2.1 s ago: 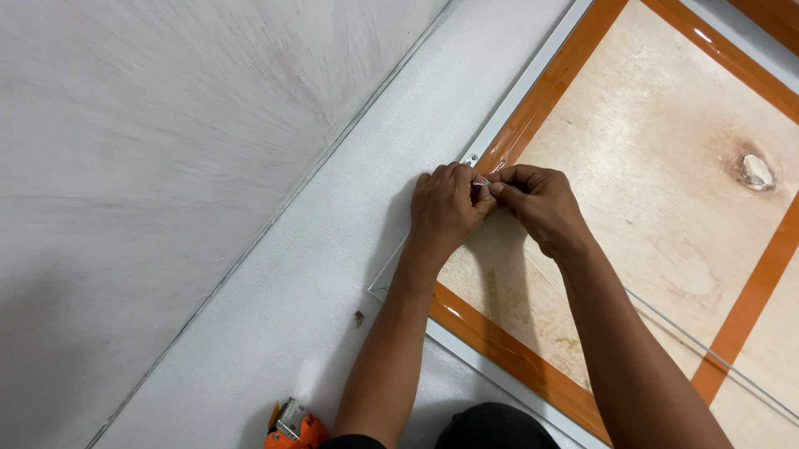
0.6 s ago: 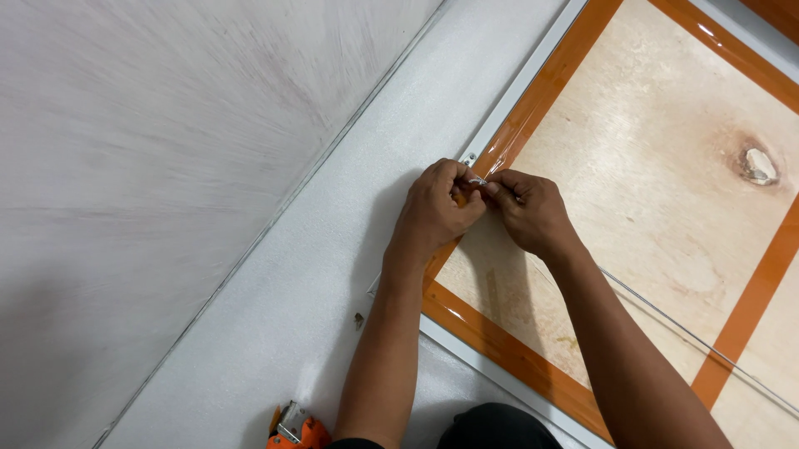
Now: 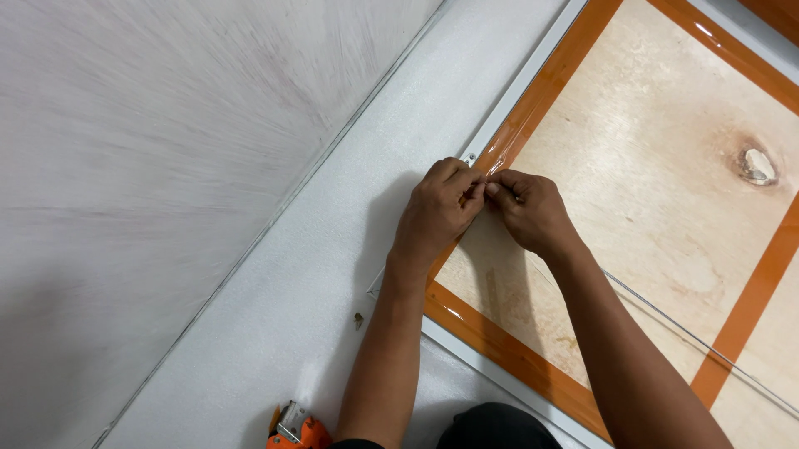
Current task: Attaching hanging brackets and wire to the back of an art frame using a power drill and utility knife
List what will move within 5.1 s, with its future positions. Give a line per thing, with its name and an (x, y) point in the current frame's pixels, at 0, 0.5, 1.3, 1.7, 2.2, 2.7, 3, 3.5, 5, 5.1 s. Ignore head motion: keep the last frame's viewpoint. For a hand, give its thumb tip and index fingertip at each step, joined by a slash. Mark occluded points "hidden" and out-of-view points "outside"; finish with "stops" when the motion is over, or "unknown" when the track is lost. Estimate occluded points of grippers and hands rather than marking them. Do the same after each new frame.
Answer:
left hand: (480, 188)/(481, 186) (474, 186)/(469, 186) (474, 200)/(466, 190) (474, 195)/(461, 186) (475, 194)/(471, 193) (472, 192)/(468, 198) (473, 188)/(466, 192) (472, 190)/(468, 196) (458, 179)/(456, 194) (458, 180)/(457, 195)
right hand: (492, 188)/(481, 193) (490, 187)/(484, 194) (483, 187)/(479, 189) (484, 187)/(481, 190) (483, 187)/(480, 192) (481, 186)/(479, 188) (484, 186)/(479, 188) (491, 203)/(493, 196) (476, 193)/(480, 183) (474, 191)/(476, 175)

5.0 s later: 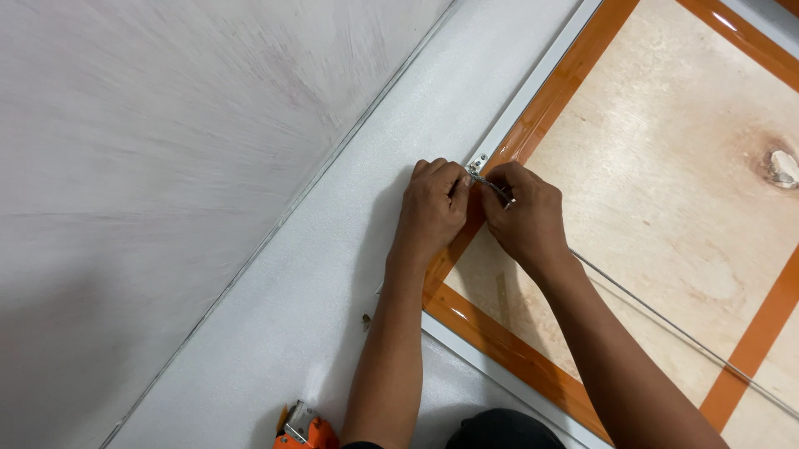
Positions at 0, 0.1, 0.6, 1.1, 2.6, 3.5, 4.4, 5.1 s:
gray hanging wire: (693, 340) (692, 334) (691, 330) (684, 329) (686, 325) (694, 344) (691, 342) (687, 339)
left hand: (465, 175)/(462, 191) (465, 177)/(463, 192) (461, 175)/(461, 188) (456, 171)/(455, 185) (458, 171)/(457, 184) (450, 170)/(452, 174) (451, 176)/(448, 174) (456, 175)/(452, 170)
right hand: (483, 190)/(488, 179) (481, 188)/(483, 171) (479, 179)/(467, 166) (475, 179)/(476, 175) (479, 181)/(467, 166) (474, 172)/(469, 166) (468, 180)/(459, 164) (468, 176)/(463, 164)

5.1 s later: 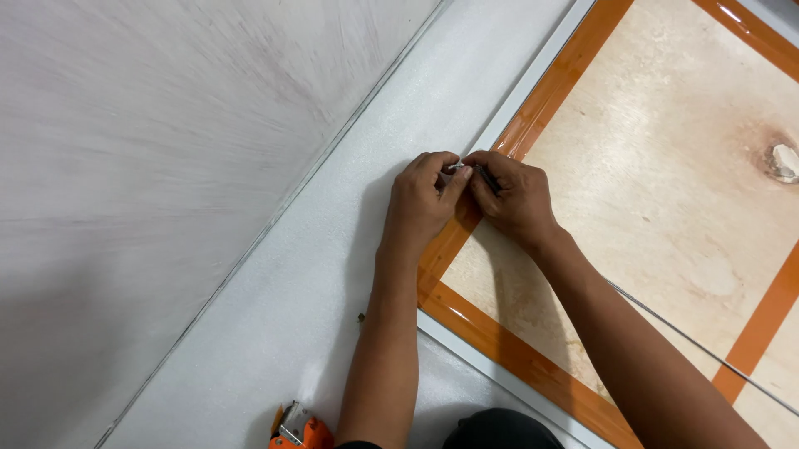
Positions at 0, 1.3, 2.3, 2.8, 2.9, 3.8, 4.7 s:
gray hanging wire: (697, 343) (694, 341) (688, 340) (491, 169) (490, 170) (750, 398) outside
left hand: (460, 172)/(456, 167) (470, 180)/(483, 162) (474, 165)/(475, 166) (470, 179)/(465, 168) (467, 179)/(462, 168) (466, 170)/(463, 167) (475, 183)/(475, 167)
right hand: (473, 174)/(468, 161) (496, 175)/(497, 184) (493, 176)/(492, 197) (490, 173)/(487, 146) (482, 171)/(480, 152) (489, 153)/(482, 155) outside

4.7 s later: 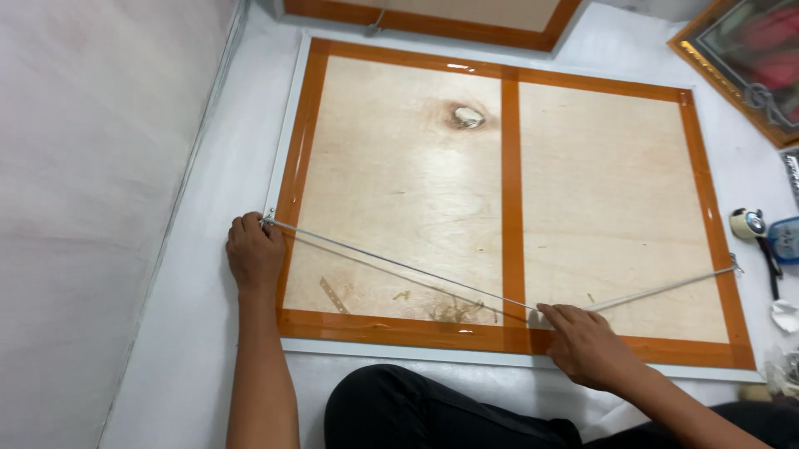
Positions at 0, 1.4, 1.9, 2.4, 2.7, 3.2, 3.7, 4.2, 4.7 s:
gray hanging wire: (512, 301) (531, 287) stops
dark navy cloth: hidden outside outside outside outside outside outside outside (749, 350)
left hand: (267, 227)/(259, 217) (481, 320)/(507, 292) (465, 323)/(498, 288) (497, 331)/(508, 293) (499, 311)/(503, 278) (496, 311)/(495, 278) (504, 315)/(504, 281) (743, 365)/(683, 305) (662, 375)/(688, 355)
right hand: (552, 348)/(542, 304) (549, 338)/(532, 291) (547, 333)/(528, 287) (623, 317)/(607, 282) outside (778, 448)/(764, 431) outside outside (686, 246)/(672, 239)

